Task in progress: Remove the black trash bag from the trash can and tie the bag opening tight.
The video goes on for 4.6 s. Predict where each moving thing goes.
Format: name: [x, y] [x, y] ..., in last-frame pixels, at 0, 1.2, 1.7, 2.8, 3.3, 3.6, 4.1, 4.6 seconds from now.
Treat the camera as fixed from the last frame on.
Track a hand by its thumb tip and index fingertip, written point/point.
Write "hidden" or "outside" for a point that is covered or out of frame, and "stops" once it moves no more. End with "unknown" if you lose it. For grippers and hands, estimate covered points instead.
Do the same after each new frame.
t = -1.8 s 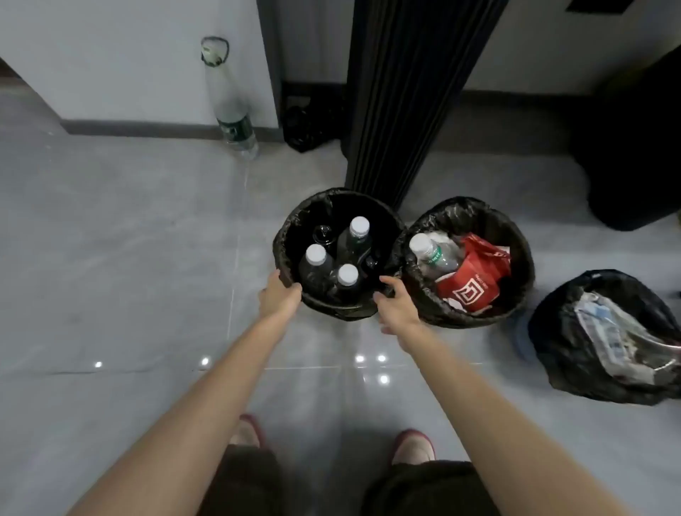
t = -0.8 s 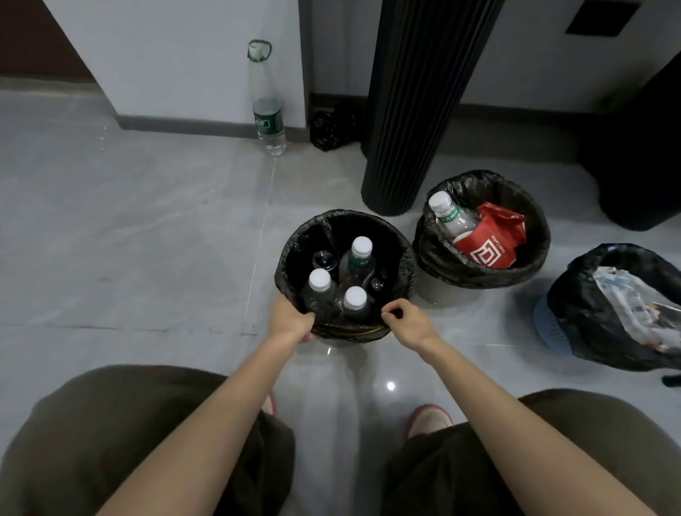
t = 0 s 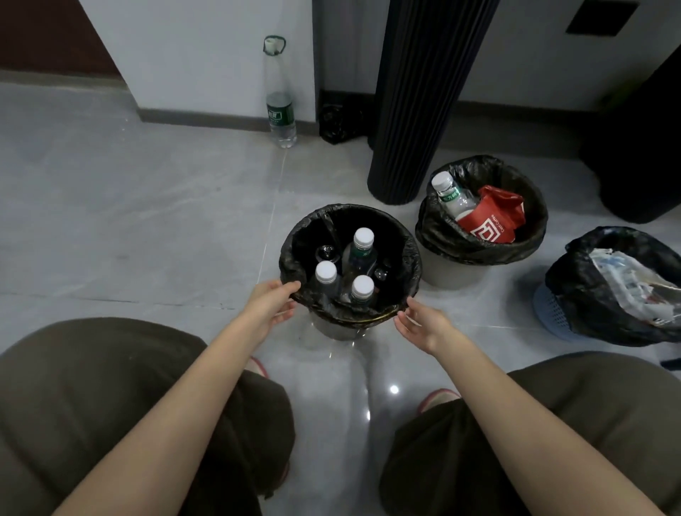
black patterned trash can with gold rim: [348, 279] [351, 272] [351, 272] [351, 272] [351, 272] [351, 272] [350, 270] [346, 264]
black trash bag of bottles: [350, 264] [353, 253] [357, 260] [352, 266] [357, 264] [363, 265] [356, 262] [358, 229]
left hand: [299, 283]/[291, 287] [300, 238]/[296, 249] [308, 210]/[298, 215] [336, 237]/[348, 232] [342, 234]/[352, 229] [314, 266]/[294, 280] [323, 298]/[329, 317] [317, 290]/[322, 293]
right hand: [405, 301]/[405, 307] [408, 255]/[419, 260] [416, 235]/[408, 246] [362, 266]/[360, 252] [361, 263]/[368, 263] [388, 279]/[389, 276] [355, 263]/[376, 264] [388, 180]/[390, 204]

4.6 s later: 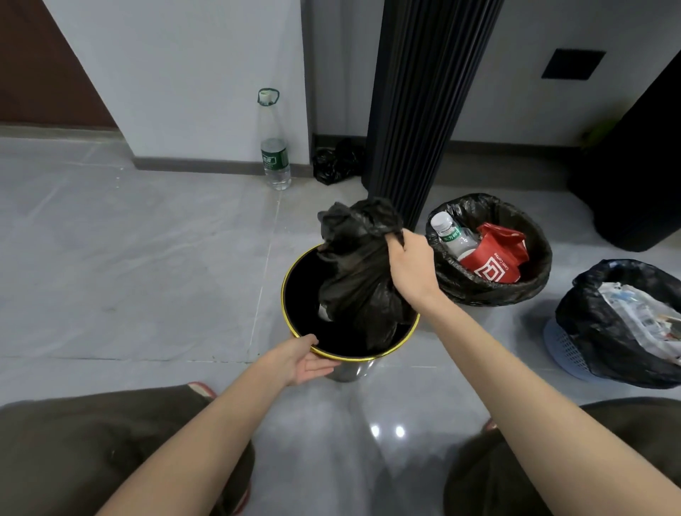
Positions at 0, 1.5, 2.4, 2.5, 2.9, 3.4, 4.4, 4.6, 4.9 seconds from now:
black patterned trash can with gold rim: [349, 314] [324, 245] stops
black trash bag of bottles: [362, 279] [392, 324] [363, 414] [368, 413] [369, 411] [376, 408] [377, 419] [379, 415] [374, 422]
left hand: [318, 344]/[324, 345] [341, 290]/[334, 242] [317, 334]/[309, 338] [338, 339]/[331, 346] [357, 333]/[354, 311] [357, 352]/[359, 345] [322, 298]/[334, 308] [344, 335]/[328, 326] [350, 329]/[364, 335]
right hand: [390, 228]/[395, 254] [412, 280]/[404, 294] [365, 391]/[365, 350] [355, 397]/[358, 352] [370, 352]/[380, 371] [388, 353]/[378, 356] [351, 364]/[362, 372] [365, 366]/[365, 362] [344, 374]/[355, 376]

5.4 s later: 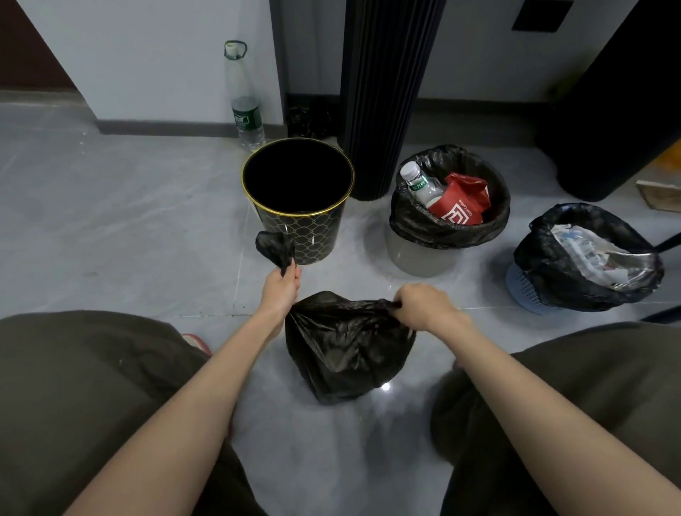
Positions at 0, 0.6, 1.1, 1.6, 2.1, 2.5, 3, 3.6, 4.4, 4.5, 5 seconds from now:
left hand: [292, 257]/[300, 276] [325, 275]/[338, 282] [322, 280]/[336, 282] [365, 324]/[351, 296] [361, 309]/[355, 301] [362, 310]/[351, 298] [328, 284]/[341, 297] [359, 304]/[364, 316] [345, 280]/[342, 292] [341, 277]/[340, 291] [339, 295]/[338, 296]
right hand: [396, 308]/[400, 309] [366, 302]/[377, 278] [395, 307]/[406, 304] [387, 276]/[379, 284] [377, 275]/[382, 263] [355, 319]/[371, 279] [389, 285]/[386, 293] [367, 310]/[365, 308] [351, 306]/[356, 319] [352, 306]/[359, 326] [372, 294]/[369, 314]

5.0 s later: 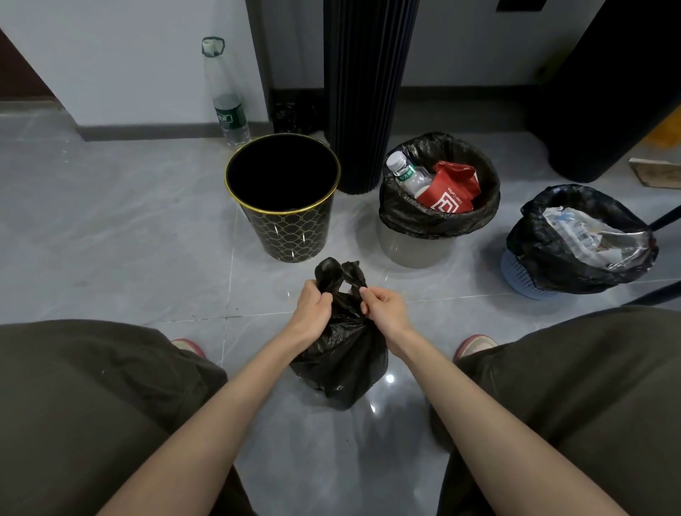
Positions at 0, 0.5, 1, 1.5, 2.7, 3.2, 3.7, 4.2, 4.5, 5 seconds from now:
left hand: [328, 291]/[326, 292] [332, 300]/[334, 308] [342, 302]/[347, 315] [320, 304]/[338, 304] [301, 286]/[303, 284] [297, 307]/[297, 297] [316, 291]/[328, 296] [337, 296]/[346, 297] [330, 293]/[333, 287] [323, 295]/[319, 291]
right hand: [361, 288]/[359, 309] [348, 309]/[343, 310] [356, 279]/[339, 292] [353, 300]/[337, 293] [373, 278]/[365, 286] [388, 295]/[383, 305] [373, 271]/[360, 284] [370, 294]/[358, 277] [331, 309]/[326, 310] [341, 303]/[331, 303]

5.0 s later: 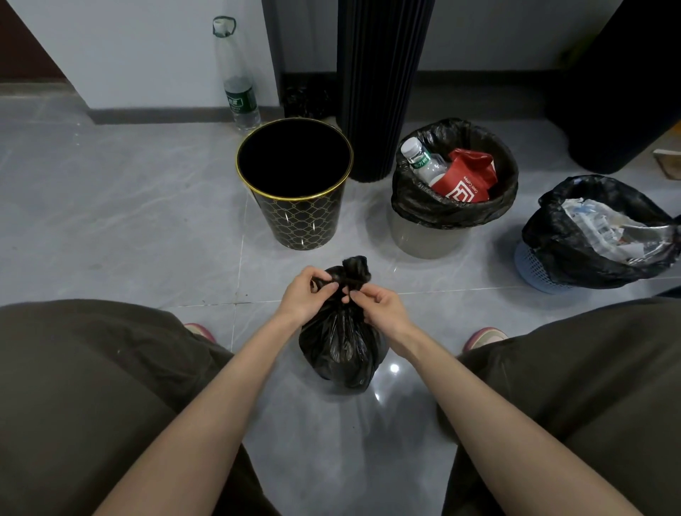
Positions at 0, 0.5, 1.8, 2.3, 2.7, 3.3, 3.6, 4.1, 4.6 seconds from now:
black trash bag of bottles: [343, 332] [346, 333] [351, 334] [349, 333] [351, 333] [351, 333] [351, 332] [367, 344] [380, 339]
left hand: [334, 283]/[330, 279] [346, 291]/[340, 297] [342, 334]/[337, 327] [360, 308]/[347, 287] [351, 301]/[356, 293] [332, 315]/[353, 307] [321, 304]/[358, 264] [350, 322]/[347, 316] [360, 331]/[370, 333]
right hand: [352, 291]/[342, 292] [351, 287]/[346, 294] [358, 296]/[355, 299] [355, 305]/[367, 302] [355, 304]/[366, 302] [356, 313]/[360, 306] [370, 306]/[377, 296] [376, 305]/[371, 293] [401, 317]/[380, 298]

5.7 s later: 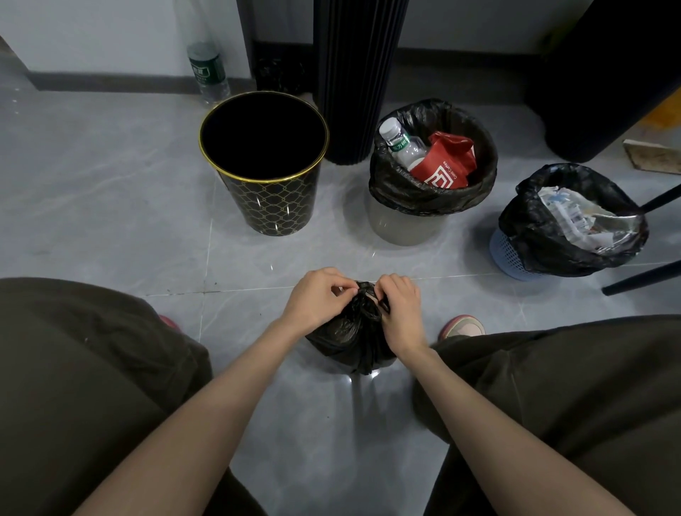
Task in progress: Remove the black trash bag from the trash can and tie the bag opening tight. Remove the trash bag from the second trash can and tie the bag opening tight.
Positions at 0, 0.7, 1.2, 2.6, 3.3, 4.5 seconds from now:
black trash bag of bottles: [353, 330] [354, 334] [357, 336] [320, 297] [266, 218] [273, 209]
left hand: [356, 290]/[359, 289] [346, 284]/[352, 282] [358, 299]/[361, 295] [305, 268]/[294, 263] [248, 191]/[241, 191] [322, 168]/[317, 150]
right hand: [379, 299]/[378, 301] [387, 303]/[390, 308] [388, 304]/[388, 310] [335, 304]/[346, 279] [286, 221]/[296, 202] [436, 181]/[430, 189]

